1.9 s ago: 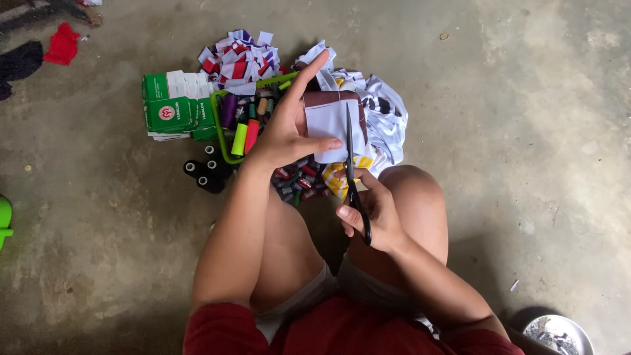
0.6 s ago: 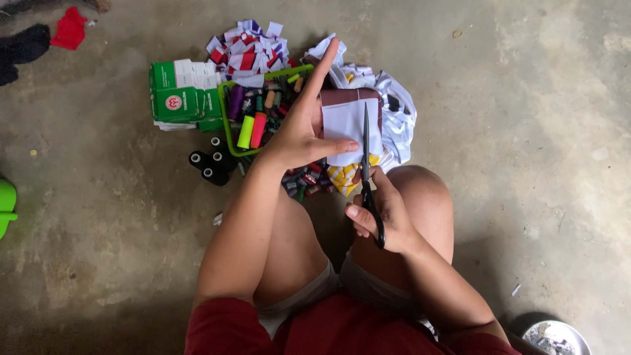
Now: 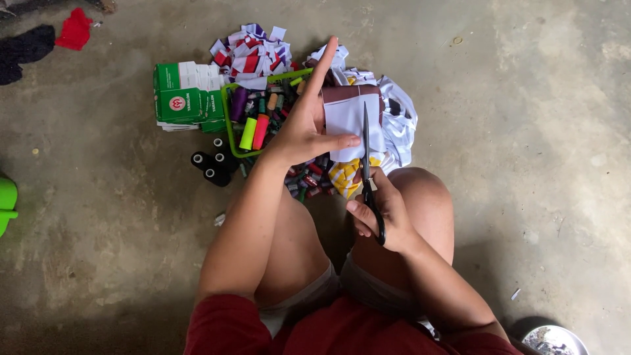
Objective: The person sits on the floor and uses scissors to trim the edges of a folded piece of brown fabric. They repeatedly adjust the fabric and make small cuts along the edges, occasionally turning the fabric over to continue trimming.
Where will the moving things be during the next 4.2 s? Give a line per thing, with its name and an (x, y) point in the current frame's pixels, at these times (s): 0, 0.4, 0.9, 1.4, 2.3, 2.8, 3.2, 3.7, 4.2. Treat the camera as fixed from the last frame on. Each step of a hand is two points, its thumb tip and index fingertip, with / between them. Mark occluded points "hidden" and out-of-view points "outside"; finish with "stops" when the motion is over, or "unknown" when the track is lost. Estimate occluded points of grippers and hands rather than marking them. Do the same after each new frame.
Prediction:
brown fabric with white panel: (351, 116) (352, 118) (351, 121) (351, 122) (355, 122) (355, 121) (348, 119) (339, 115) (333, 114)
left hand: (362, 137)/(333, 40) (363, 137)/(335, 42) (363, 144)/(337, 43) (365, 144)/(338, 50) (370, 147)/(342, 48) (363, 148)/(354, 71) (345, 101)/(360, 86) (348, 110)/(354, 75) (346, 118)/(348, 78)

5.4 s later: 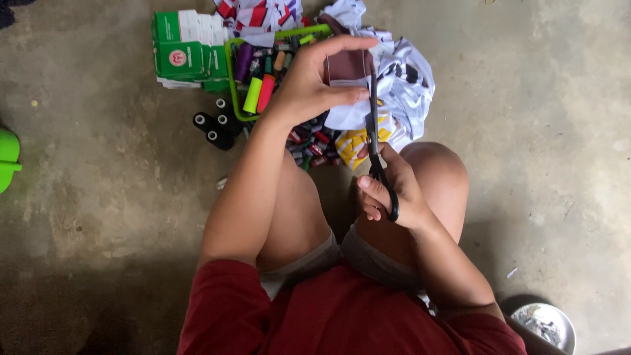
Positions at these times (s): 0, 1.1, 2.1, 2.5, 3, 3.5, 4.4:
black scissors: (374, 147) (380, 148) (380, 145) (378, 145) (378, 143) (376, 142) (472, 119)
brown fabric with white panel: (350, 81) (366, 78) (367, 78) (366, 77) (367, 77) (367, 76) (380, 120)
left hand: (367, 95)/(376, 47) (384, 102)/(390, 36) (384, 105)/(390, 36) (382, 104)/(389, 35) (383, 104)/(390, 33) (380, 100)/(388, 30) (395, 138)/(421, 90)
right hand: (362, 178)/(360, 162) (361, 179)/(363, 157) (359, 175)/(366, 157) (358, 175)/(365, 156) (357, 174)/(365, 157) (356, 174)/(364, 160) (422, 129)/(446, 121)

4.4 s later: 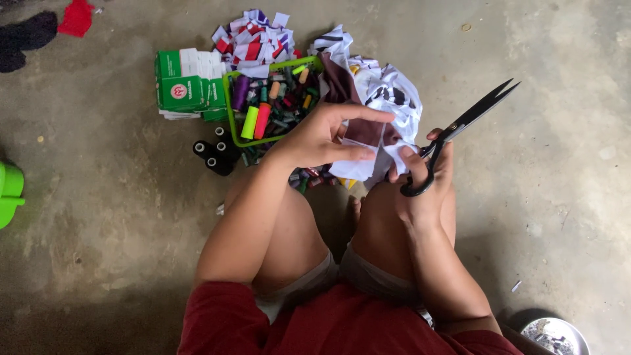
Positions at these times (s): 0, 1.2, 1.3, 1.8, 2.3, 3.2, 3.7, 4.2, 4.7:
black scissors: (449, 135) (460, 126) (459, 126) (458, 126) (464, 130) (461, 133) (455, 131) (439, 128) (385, 145)
brown fabric with white panel: (365, 140) (371, 138) (371, 137) (367, 133) (367, 152) (368, 156) (361, 146) (357, 117) (348, 103)
left hand: (378, 156)/(397, 112) (373, 128)/(383, 123) (372, 123)/(382, 120) (369, 131)/(382, 105) (371, 161)/(389, 141) (361, 166)/(395, 141) (359, 137)/(382, 128) (364, 114)/(370, 82) (356, 104)/(361, 73)
right hand: (404, 147)/(426, 138) (402, 149)/(434, 133) (402, 149)/(434, 133) (402, 149)/(433, 133) (403, 150)/(437, 135) (399, 154)/(435, 136) (395, 156)/(428, 137) (390, 155)/(414, 140) (373, 176)/(365, 144)

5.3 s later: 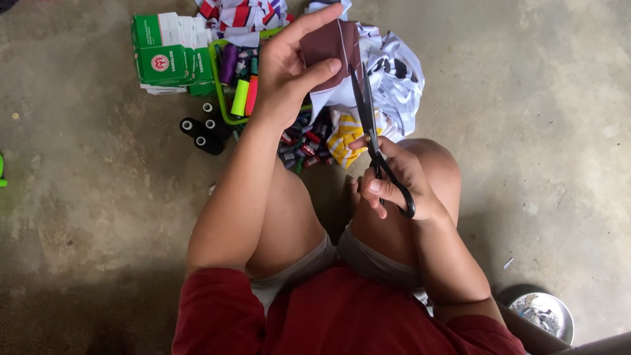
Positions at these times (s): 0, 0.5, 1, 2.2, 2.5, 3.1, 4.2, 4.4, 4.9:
black scissors: (372, 141) (370, 148) (375, 144) (375, 146) (373, 145) (372, 146) (407, 125) (430, 104) (468, 103)
brown fabric with white panel: (332, 57) (336, 55) (357, 80) (360, 79) (360, 77) (361, 77) (352, 58) (389, 105) (388, 119)
left hand: (341, 62)/(338, 10) (347, 80)/(342, 11) (369, 108)/(371, 29) (371, 111)/(374, 27) (370, 110)/(373, 28) (369, 109)/(373, 27) (353, 80)/(353, 6) (394, 127)/(414, 59) (389, 108)/(405, 72)
right hand: (370, 183)/(352, 146) (379, 187)/(353, 156) (359, 185)/(357, 153) (357, 184)/(359, 158) (354, 182)/(356, 156) (353, 182)/(355, 157) (371, 165)/(384, 132) (411, 121)/(407, 106) (433, 122)/(446, 99)

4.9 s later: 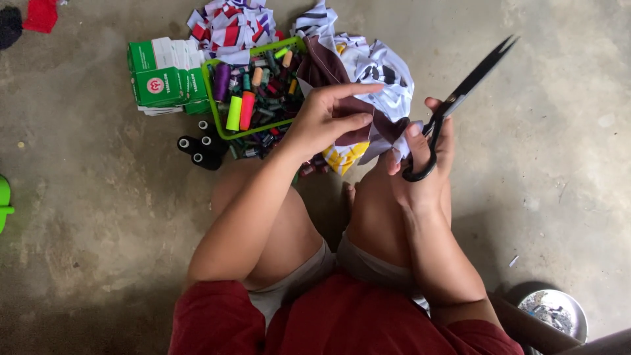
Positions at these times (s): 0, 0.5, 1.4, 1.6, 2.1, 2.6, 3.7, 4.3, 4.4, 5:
black scissors: (449, 106) (468, 101) (383, 143) (362, 149) (357, 158) (362, 153) (361, 156) (363, 155) stops
brown fabric with white panel: (373, 126) (377, 121) (321, 86) (315, 77) (328, 80) (323, 75) (331, 85) (342, 98) (343, 99) (346, 103)
left hand: (372, 116)/(384, 81) (379, 131)/(392, 100) (322, 94)/(326, 66) (315, 82)/(320, 60) (333, 91)/(337, 54) (331, 85)/(335, 45) (343, 105)/(341, 30) (356, 117)/(342, 25) (357, 118)/(344, 25) (358, 125)/(345, 26)
right hand: (415, 127)/(428, 104) (420, 123)/(443, 98) (374, 182)/(363, 143) (359, 192)/(346, 159) (358, 200)/(344, 171) (357, 194)/(347, 163) (353, 194)/(345, 164) (350, 191)/(347, 162) (350, 191)/(349, 163) (353, 192)/(354, 164)

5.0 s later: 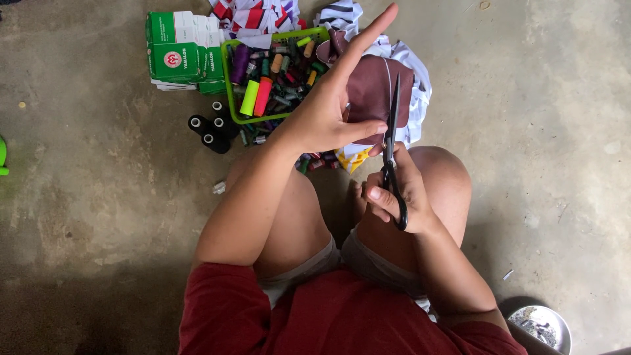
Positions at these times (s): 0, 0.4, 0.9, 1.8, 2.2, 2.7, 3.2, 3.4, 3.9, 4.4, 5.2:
black scissors: (389, 153) (390, 152) (389, 152) (389, 150) (387, 151) (386, 152) (385, 152) (384, 154) (414, 149) (460, 121) (464, 123)
brown fabric with white panel: (378, 97) (379, 96) (378, 95) (378, 94) (377, 94) (375, 93) (375, 94) (374, 95) (357, 72) (395, 133) (383, 125)
left hand: (385, 121)/(391, 15) (386, 121)/(393, 14) (386, 122)/(390, 15) (385, 122)/(393, 18) (383, 124)/(390, 20) (381, 122)/(388, 19) (382, 124)/(388, 21) (380, 125)/(387, 23) (374, 98)/outside (380, 149)/(429, 100) (385, 111)/(402, 97)
right hand: (371, 189)/(373, 161) (371, 186)/(374, 161) (369, 185)/(373, 162) (369, 184)/(373, 161) (366, 186)/(370, 162) (365, 186)/(368, 162) (365, 188)/(367, 163) (364, 188)/(367, 162) (375, 180)/(398, 155) (422, 146)/(437, 131) (404, 145)/(440, 128)

